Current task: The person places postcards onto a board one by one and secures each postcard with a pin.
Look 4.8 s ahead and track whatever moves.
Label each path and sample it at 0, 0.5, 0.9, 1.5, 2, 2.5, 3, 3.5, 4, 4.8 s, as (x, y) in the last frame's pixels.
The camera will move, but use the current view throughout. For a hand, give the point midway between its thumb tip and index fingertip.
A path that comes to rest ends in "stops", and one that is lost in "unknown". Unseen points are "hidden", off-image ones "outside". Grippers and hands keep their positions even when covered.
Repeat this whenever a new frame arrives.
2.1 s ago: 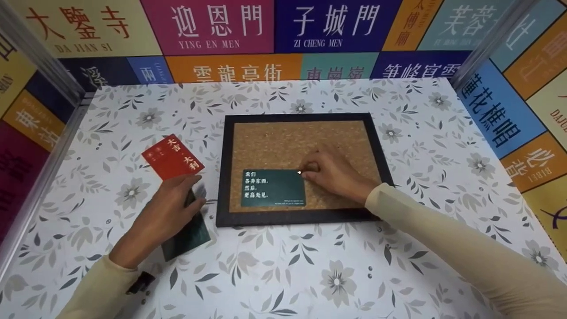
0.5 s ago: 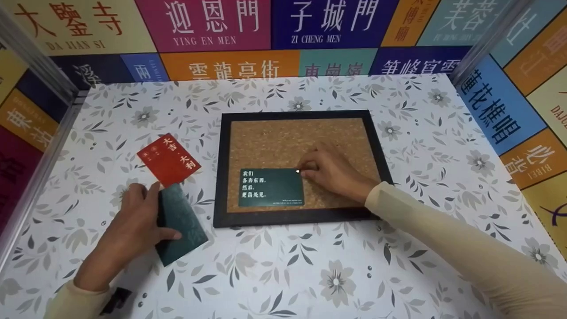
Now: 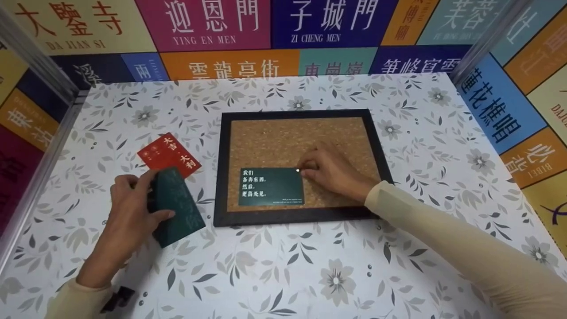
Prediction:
dark green portrait postcard: (174, 207) (169, 202) (171, 188) (186, 170) (205, 160) (224, 155) (241, 152) (248, 149) (259, 148) (268, 140)
left hand: (169, 189) (163, 180) (160, 166) (174, 148) (197, 138) (219, 133) (236, 130) (243, 129) (255, 125) (265, 116)

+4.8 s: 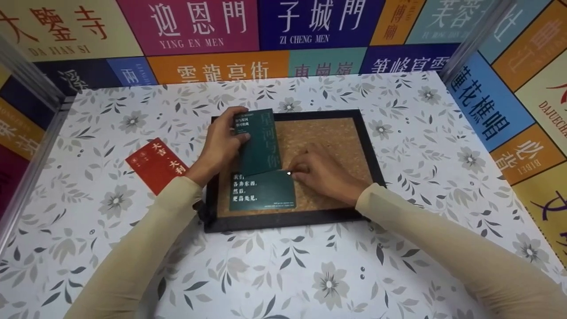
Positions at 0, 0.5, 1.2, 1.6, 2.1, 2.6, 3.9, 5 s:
left hand: (254, 119) (258, 118) (258, 120) (258, 124) (258, 129) (259, 134) (260, 156) (259, 156)
right hand: (296, 170) (295, 170) (295, 170) (295, 170) (295, 170) (296, 170) (300, 176) (370, 224)

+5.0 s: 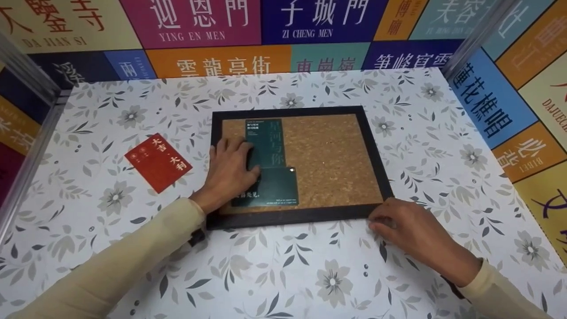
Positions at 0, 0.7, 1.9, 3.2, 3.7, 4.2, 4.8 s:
small metal thumbtack: hidden (374, 224) (374, 226) (357, 213) (351, 206) (348, 202) (341, 193)
right hand: (373, 221) (377, 224) (378, 225) (363, 212) (356, 205) (351, 200) (346, 190)

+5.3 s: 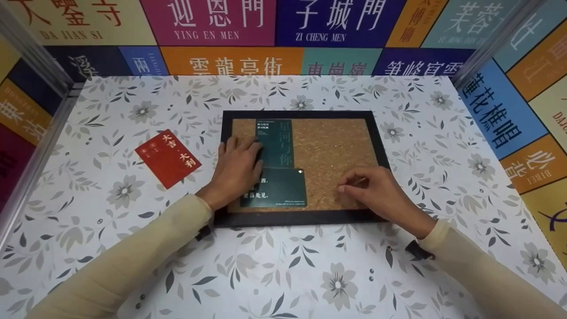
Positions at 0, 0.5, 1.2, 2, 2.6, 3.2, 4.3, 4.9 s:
small metal thumbtack: (338, 188) (332, 174) (326, 164) (322, 156) (317, 150) (313, 145) (308, 136) (299, 128)
right hand: (343, 184) (338, 170) (330, 161) (326, 154) (322, 148) (317, 142) (312, 132) (304, 125)

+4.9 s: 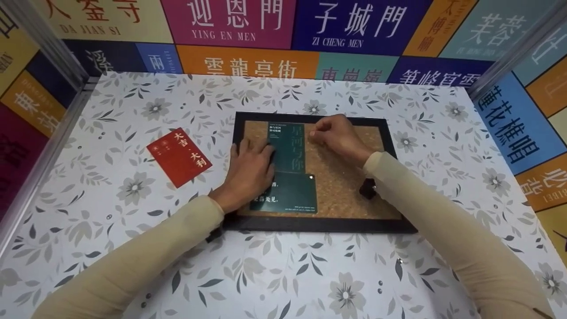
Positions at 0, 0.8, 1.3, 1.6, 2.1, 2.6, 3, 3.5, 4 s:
small metal thumbtack: (312, 133) (305, 123) (301, 122) stops
right hand: (317, 130) (310, 121) stops

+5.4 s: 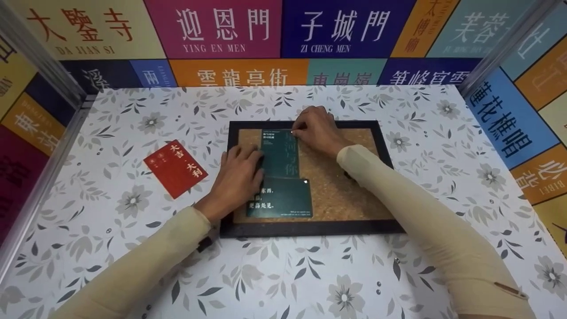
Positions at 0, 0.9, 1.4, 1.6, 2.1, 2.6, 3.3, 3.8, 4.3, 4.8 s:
red postcard: (176, 168) (176, 168) (176, 168) (176, 168) (176, 168) (177, 170) (176, 170) (173, 170) (168, 166) (161, 164)
left hand: (269, 157) (239, 155) (214, 153) (207, 155) (190, 155) (173, 156) (176, 164) (168, 156) (162, 154) (155, 149)

